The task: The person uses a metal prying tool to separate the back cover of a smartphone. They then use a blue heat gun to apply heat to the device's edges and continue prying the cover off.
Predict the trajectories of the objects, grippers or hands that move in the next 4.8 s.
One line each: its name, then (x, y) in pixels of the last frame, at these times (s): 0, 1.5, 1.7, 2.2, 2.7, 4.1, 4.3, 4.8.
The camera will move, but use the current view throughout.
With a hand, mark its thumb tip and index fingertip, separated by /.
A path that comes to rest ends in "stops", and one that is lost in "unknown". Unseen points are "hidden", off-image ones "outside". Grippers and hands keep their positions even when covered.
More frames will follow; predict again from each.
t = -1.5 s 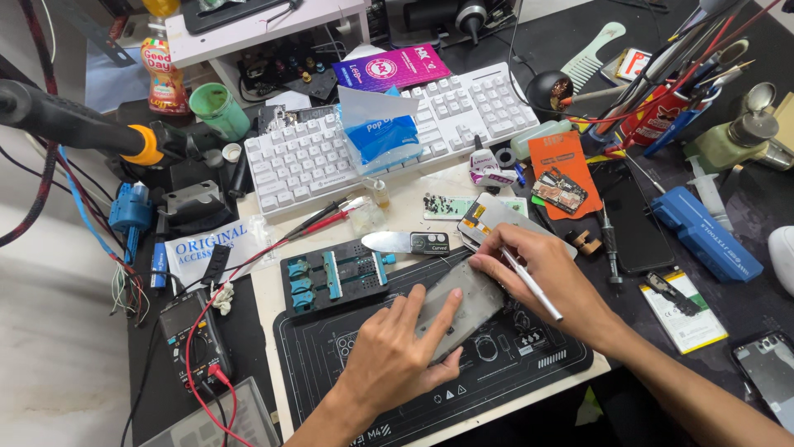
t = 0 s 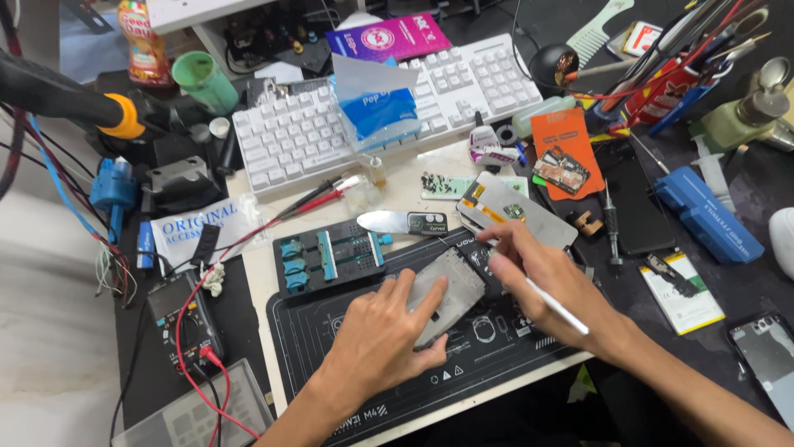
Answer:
silver metal prying tool: (541, 293) (522, 327) (509, 314) (510, 311) (506, 310) (502, 304) stops
right hand: (496, 259)/(488, 241) (491, 311)/(495, 294) (480, 301)/(486, 285) (475, 299)/(483, 282) (476, 297)/(483, 283) (470, 291)/(481, 277) stops

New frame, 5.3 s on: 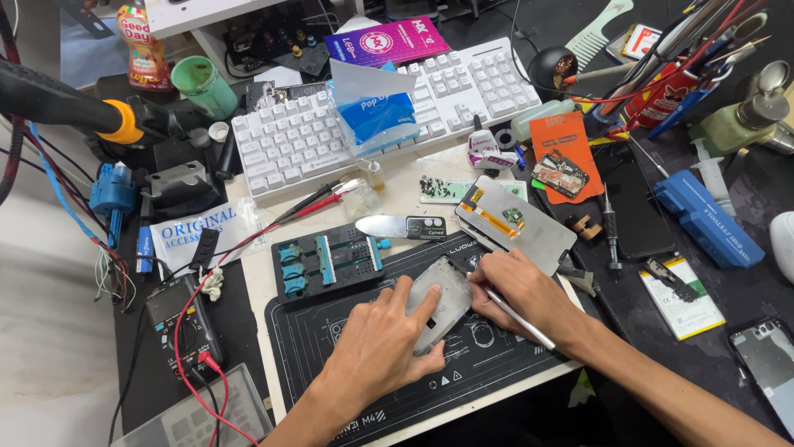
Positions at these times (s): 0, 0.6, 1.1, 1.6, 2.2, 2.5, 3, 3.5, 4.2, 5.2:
grey smartphone frame with black edges: (428, 309) (429, 309) (428, 310) (428, 308) (429, 310) (429, 310) (430, 309) (428, 307) (446, 280) (462, 312)
silver metal prying tool: (506, 308) (502, 302) (499, 301) (501, 301) (499, 298) (506, 301) (509, 301) (510, 298) (550, 266) (554, 260)
left hand: (441, 352)/(433, 288) (444, 354)/(434, 287) (442, 355)/(433, 287) (444, 355)/(433, 288) (442, 352)/(432, 287) (441, 354)/(433, 289) (441, 355)/(432, 289) (435, 351)/(432, 286) (440, 329)/(465, 276) (489, 356)/(472, 256)
right hand: (471, 297)/(478, 282) (474, 297)/(478, 281) (473, 297)/(476, 281) (473, 297)/(477, 281) (475, 297)/(476, 283) (475, 295)/(479, 283) (476, 295)/(480, 283) (480, 295)/(480, 281) (499, 257)/(488, 250) (502, 248)/(495, 254)

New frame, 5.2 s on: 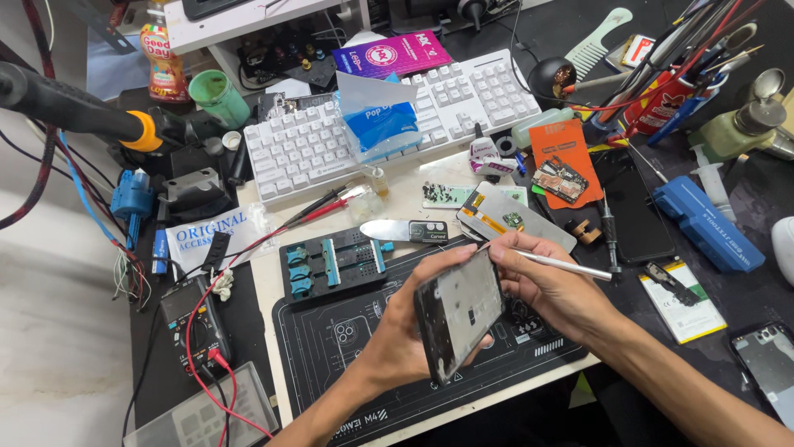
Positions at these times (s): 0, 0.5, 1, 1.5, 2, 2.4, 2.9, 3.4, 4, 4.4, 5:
grey smartphone frame with black edges: (460, 312) (470, 337) (478, 353) (457, 336) (421, 300) (423, 285) (499, 252) (554, 229) (483, 176) (391, 188) (351, 184)
silver metal prying tool: (548, 261) (540, 278) (533, 292) (536, 298) (518, 307) (498, 295) (488, 295) stops
blue handheld electric tool with thin metal tip: (707, 225) (707, 225) (707, 225) (707, 225) (707, 225) (707, 225) (707, 225) (719, 213) (735, 212) (674, 210) (523, 231)
left hand: (486, 353)/(469, 256) (490, 365)/(473, 286) (489, 366)/(488, 300) (489, 363)/(463, 287) (463, 326)/(423, 255) (462, 310)/(432, 242) (534, 290)/(508, 216) (591, 270)/(559, 200) (491, 228)/(483, 181) (374, 211)/(410, 181) (333, 207)/(379, 171)
right hand: (500, 250)/(493, 256) (492, 268)/(489, 269) (493, 280)/(500, 270) (495, 278)/(506, 267) (489, 283)/(497, 270) (513, 290)/(485, 263) (653, 204)/(672, 174) (673, 215)/(696, 175) (689, 219)/(709, 171) (635, 214)/(644, 164) (508, 252)/(507, 213)

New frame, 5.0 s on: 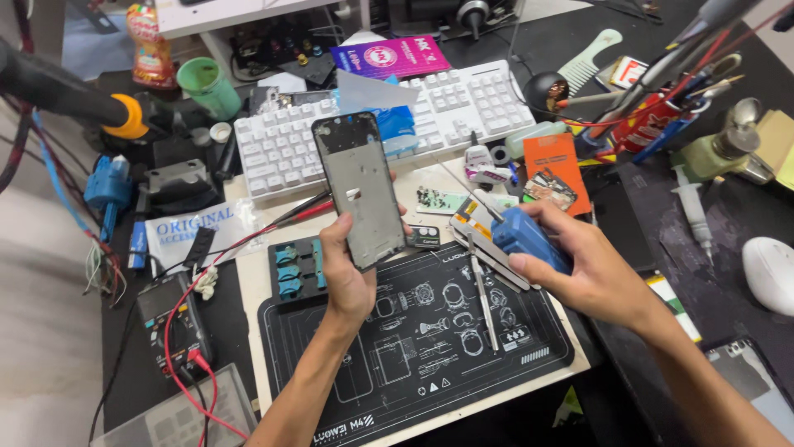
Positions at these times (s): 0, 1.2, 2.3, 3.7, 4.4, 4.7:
grey smartphone frame with black edges: (359, 190) (350, 198) (338, 199) (368, 206) (352, 223) (361, 226)
blue handheld electric tool with thin metal tip: (536, 247) (493, 288) (493, 303) (528, 288) stops
left hand: (340, 213)/(387, 178) (314, 216)/(376, 207) (300, 219)/(361, 198) (355, 226)/(396, 212) (372, 236)/(377, 187) (384, 234)/(392, 193)
right hand: (515, 265)/(514, 225) (491, 314)/(491, 260) (486, 334)/(483, 278) (500, 313)/(495, 255) (499, 311)/(503, 255) (500, 313)/(498, 259)

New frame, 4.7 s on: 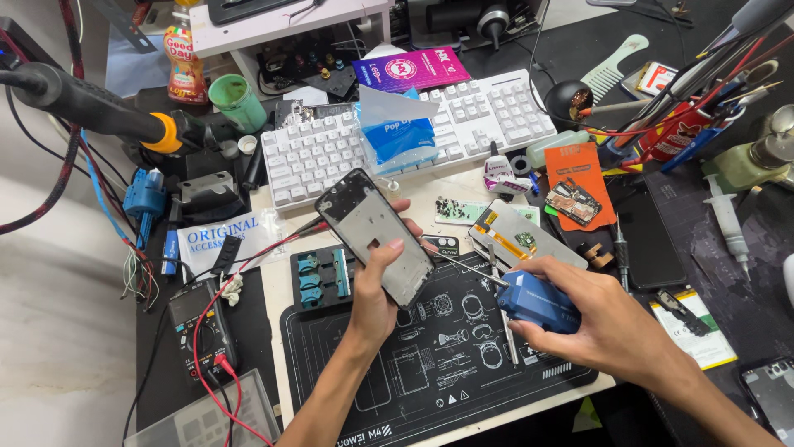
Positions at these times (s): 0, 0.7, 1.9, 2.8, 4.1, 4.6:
grey smartphone frame with black edges: (375, 237) (386, 219) (349, 206) (353, 208) (340, 215) (372, 208)
blue handheld electric tool with thin metal tip: (546, 304) (554, 301) (538, 301) (522, 312) (510, 334) (623, 239)
left hand: (397, 246)/(405, 204) (405, 226)/(415, 190) (351, 198)/(384, 180) (349, 198)/(389, 187) (335, 211)/(367, 184) (388, 204)/(400, 181)
right hand: (514, 327)/(512, 272) (517, 323)/(522, 262) (519, 326)/(517, 268) (500, 340)/(495, 283) (488, 357)/(481, 315) (579, 254)/(599, 213)

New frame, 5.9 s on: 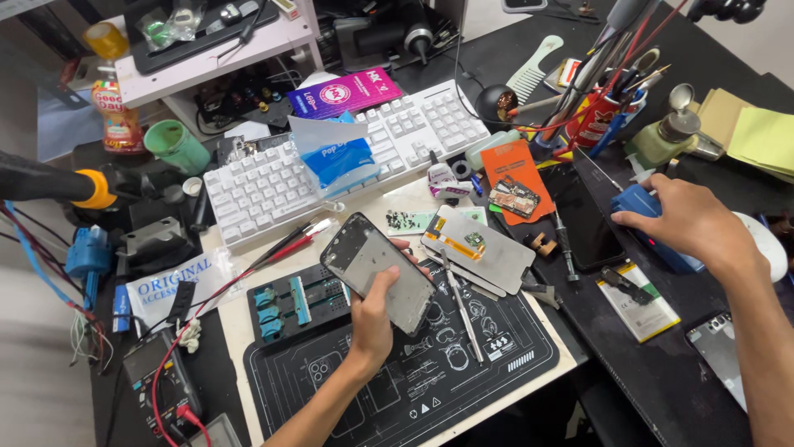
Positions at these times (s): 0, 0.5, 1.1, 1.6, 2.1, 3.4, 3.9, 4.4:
grey smartphone frame with black edges: (377, 272) (379, 275) (383, 278) (389, 286) (391, 292) (398, 302) (413, 306) (435, 301)
silver metal prying tool: (463, 309) (463, 309) (463, 309) (463, 319) (487, 316) (496, 345) (491, 333) (506, 311)
left hand: (394, 269)/(404, 248) (385, 266)/(401, 241) (386, 269)/(395, 238) (386, 270)/(402, 252) (385, 272)/(388, 243) (384, 270)/(375, 237) (400, 274)/(386, 243) (402, 320)/(429, 269)
right hand: (617, 218)/(648, 189) (613, 221)/(645, 190) (528, 268)/(533, 249) (456, 338)/(457, 312) (475, 317)/(479, 328) (465, 362)/(469, 338) (450, 381)/(472, 339) (463, 361)/(492, 329)

